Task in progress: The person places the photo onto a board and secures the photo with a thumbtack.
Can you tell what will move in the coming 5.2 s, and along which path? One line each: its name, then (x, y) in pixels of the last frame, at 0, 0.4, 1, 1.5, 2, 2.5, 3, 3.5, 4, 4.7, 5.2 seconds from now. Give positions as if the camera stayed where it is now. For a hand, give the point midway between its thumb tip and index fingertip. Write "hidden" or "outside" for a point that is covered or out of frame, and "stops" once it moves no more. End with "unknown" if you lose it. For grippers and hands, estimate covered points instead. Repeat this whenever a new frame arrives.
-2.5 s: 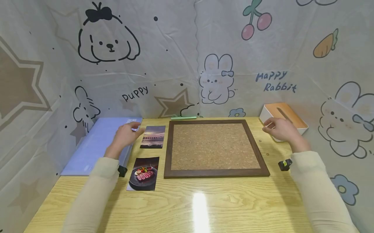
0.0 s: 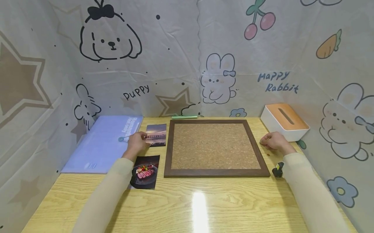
sunset bridge photo: (155, 135) (154, 136) (155, 133) (161, 130) (172, 132) (182, 137) (189, 145) (192, 148) stops
blue thumbtack: (261, 142) (262, 142) (262, 140) (257, 136) (248, 133) (237, 131) (226, 133) (213, 135) (201, 136) (193, 138) (192, 138)
left hand: (149, 138) (149, 139) (148, 134) (154, 132) (164, 135) (174, 140) (181, 147) (183, 150) stops
right hand: (259, 142) (261, 140) (259, 137) (255, 133) (247, 132) (237, 130) (224, 132) (212, 135) (201, 136) (193, 138) (192, 138)

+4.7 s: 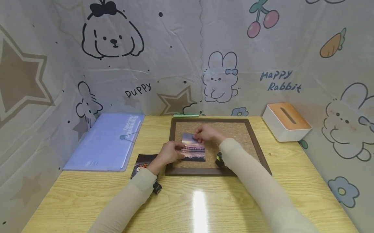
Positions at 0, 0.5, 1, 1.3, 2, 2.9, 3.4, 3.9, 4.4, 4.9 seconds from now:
left hand: (185, 150) (185, 150) (185, 150) (185, 150) (184, 150) (170, 142) (158, 145) (147, 153) (143, 162) (142, 166)
right hand: (194, 137) (193, 136) (194, 136) (194, 136) (197, 135) (218, 132) (232, 133) (246, 136) (255, 139) (261, 143)

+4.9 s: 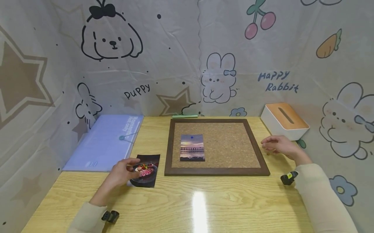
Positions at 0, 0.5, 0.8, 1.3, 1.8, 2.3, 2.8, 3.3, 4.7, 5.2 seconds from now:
steak dish photo: (145, 171) (146, 170) (147, 170) (147, 169) (147, 166) (150, 156) (161, 149) (179, 144) (222, 145) (227, 147)
red thumbtack: (268, 153) (268, 153) (268, 153) (268, 153) (268, 153) (269, 149) (267, 144) (262, 140) (241, 133) (236, 134)
left hand: (141, 166) (142, 168) (141, 169) (139, 169) (139, 165) (143, 154) (153, 146) (170, 142) (214, 143) (218, 145)
right hand: (259, 143) (261, 144) (262, 145) (266, 150) (266, 152) (267, 146) (264, 143) (259, 138) (239, 131) (236, 132)

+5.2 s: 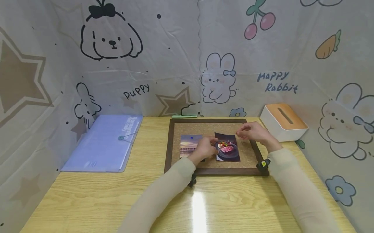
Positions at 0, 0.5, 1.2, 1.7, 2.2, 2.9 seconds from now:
red thumbtack: (236, 134) (230, 137) (227, 138) stops
right hand: (236, 133) (229, 135) (226, 138) (227, 138) (227, 137) (231, 132)

